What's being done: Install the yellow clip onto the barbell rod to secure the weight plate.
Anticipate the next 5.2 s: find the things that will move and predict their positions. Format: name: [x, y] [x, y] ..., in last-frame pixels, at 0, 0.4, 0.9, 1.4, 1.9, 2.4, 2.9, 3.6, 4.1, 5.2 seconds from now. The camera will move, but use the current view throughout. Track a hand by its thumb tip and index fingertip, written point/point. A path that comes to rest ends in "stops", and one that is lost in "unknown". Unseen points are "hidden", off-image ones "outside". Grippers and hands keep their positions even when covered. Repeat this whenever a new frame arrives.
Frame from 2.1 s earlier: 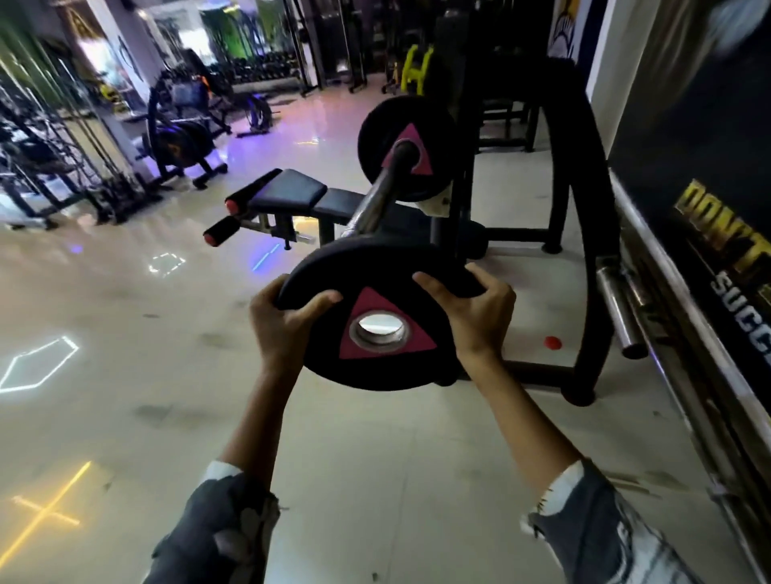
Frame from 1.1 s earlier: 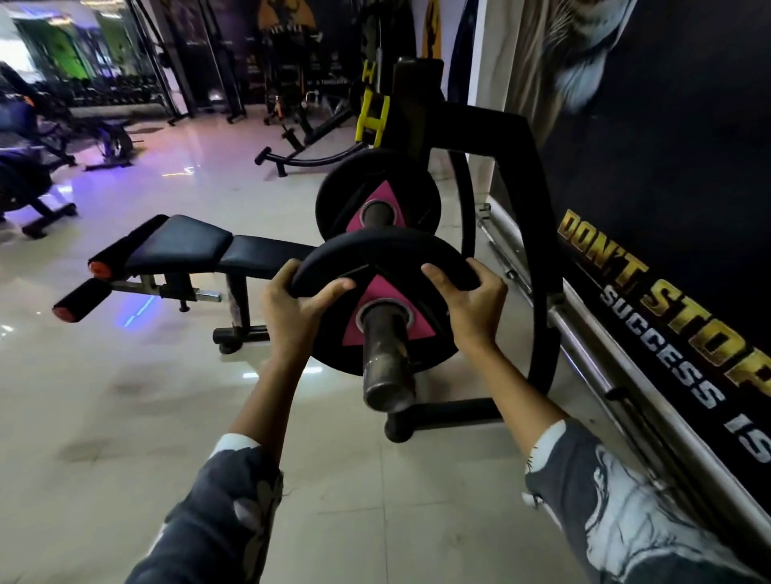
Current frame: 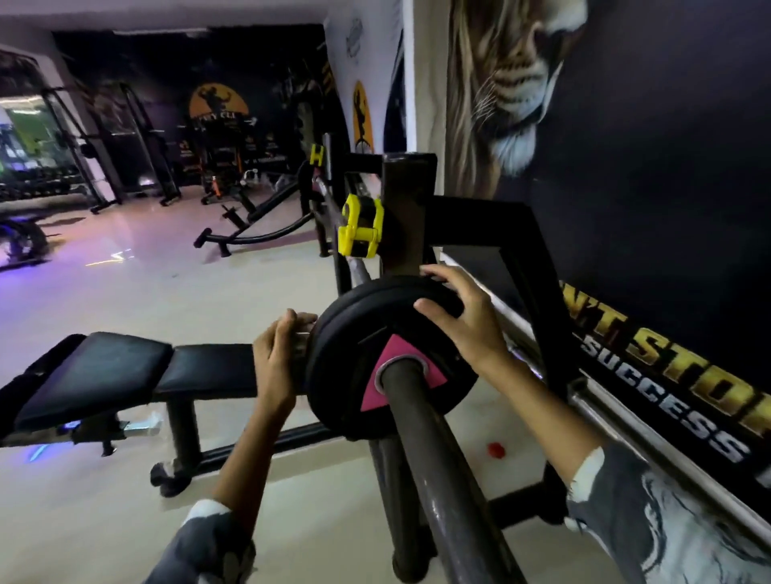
black weight plate with pink triangle: [398, 361] [395, 369] [397, 370] [390, 346] stops
yellow barbell clip: [361, 226] [361, 226] [319, 203] [354, 251] [424, 378] outside outside [399, 379] [399, 384] [397, 370]
left hand: [291, 308]/[319, 320] [347, 245]/[342, 248] [332, 210]/[319, 208] [355, 298]/[341, 203] [392, 420]/[404, 390] unknown
right hand: [415, 296]/[417, 269] [346, 306]/[363, 280] [341, 300]/[363, 281] [365, 241]/[368, 247] [475, 390]/[465, 365] unknown

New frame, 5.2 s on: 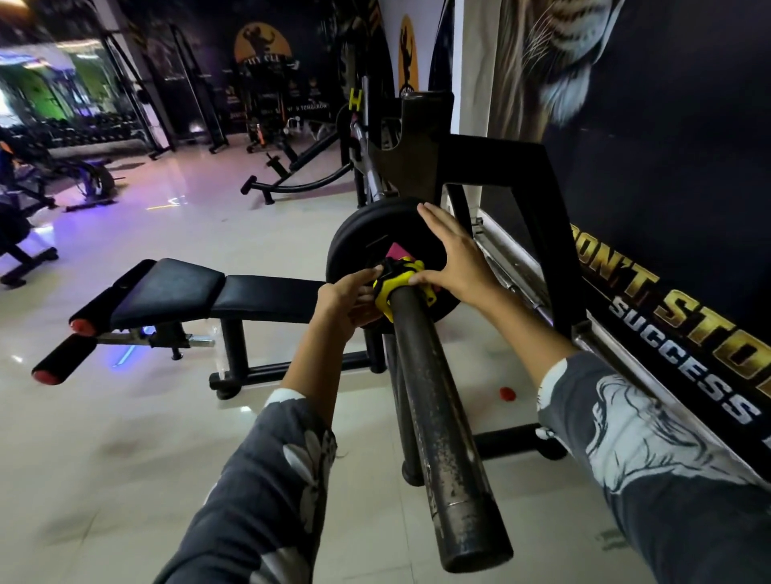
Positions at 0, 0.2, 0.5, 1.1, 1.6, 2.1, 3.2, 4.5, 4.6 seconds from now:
left hand: [386, 273]/[378, 293] [382, 267]/[376, 289] [398, 336]/[370, 307] outside/[383, 576] outside outside outside [92, 216]/[98, 217] [112, 209]/[118, 209]
right hand: [407, 279]/[421, 204] [408, 275]/[421, 205] [443, 337]/[456, 289] outside outside outside outside [99, 219]/[100, 222] [118, 214]/[120, 218]

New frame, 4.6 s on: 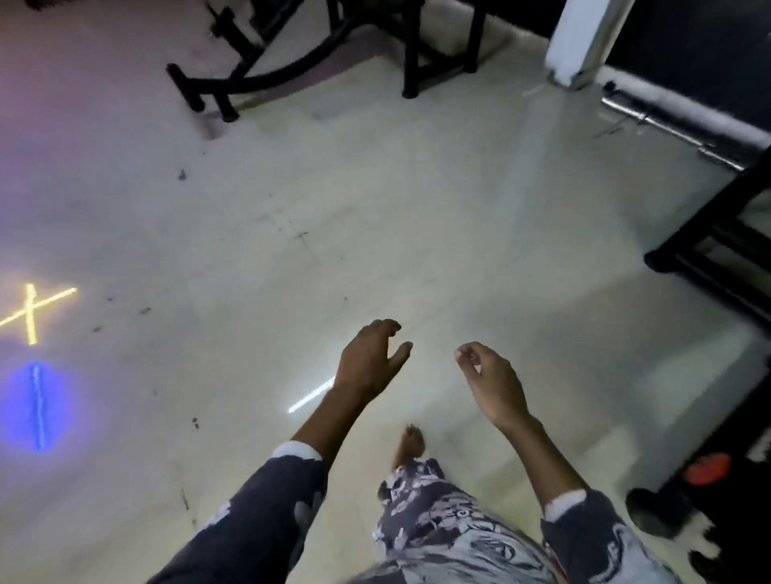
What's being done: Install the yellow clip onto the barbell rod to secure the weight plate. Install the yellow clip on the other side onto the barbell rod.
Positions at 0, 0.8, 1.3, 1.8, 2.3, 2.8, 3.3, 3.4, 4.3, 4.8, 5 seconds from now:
left hand: [409, 341]/[398, 326] [577, 72]/[576, 72] outside outside outside outside outside outside outside outside outside
right hand: [461, 352]/[458, 358] [607, 80]/[603, 92] [756, 10]/[755, 18] outside outside outside outside outside outside outside outside

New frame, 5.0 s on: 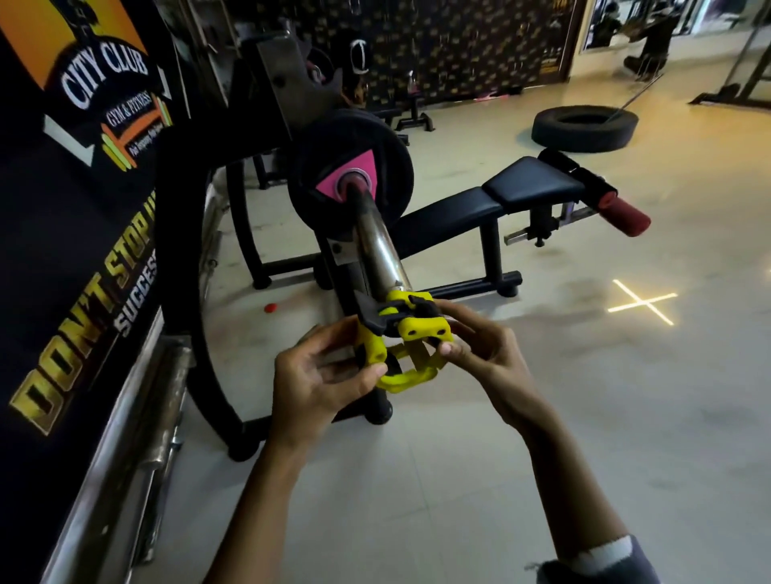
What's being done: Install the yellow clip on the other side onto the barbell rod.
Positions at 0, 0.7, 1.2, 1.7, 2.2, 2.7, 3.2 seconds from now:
yellow barbell clip: [404, 340] [369, 230] [357, 185] stops
left hand: [383, 371]/[370, 319] [350, 245]/[341, 217] [341, 190]/[332, 184] [350, 183]/[327, 163] [351, 183]/[327, 104] [351, 182]/[326, 106] [354, 184]/[321, 149]
right hand: [434, 343]/[425, 301] [395, 239]/[391, 222] [373, 202]/[371, 194] [359, 137]/[364, 184] [370, 156]/[370, 192] [376, 181]/[373, 192] [381, 197]/[394, 185]

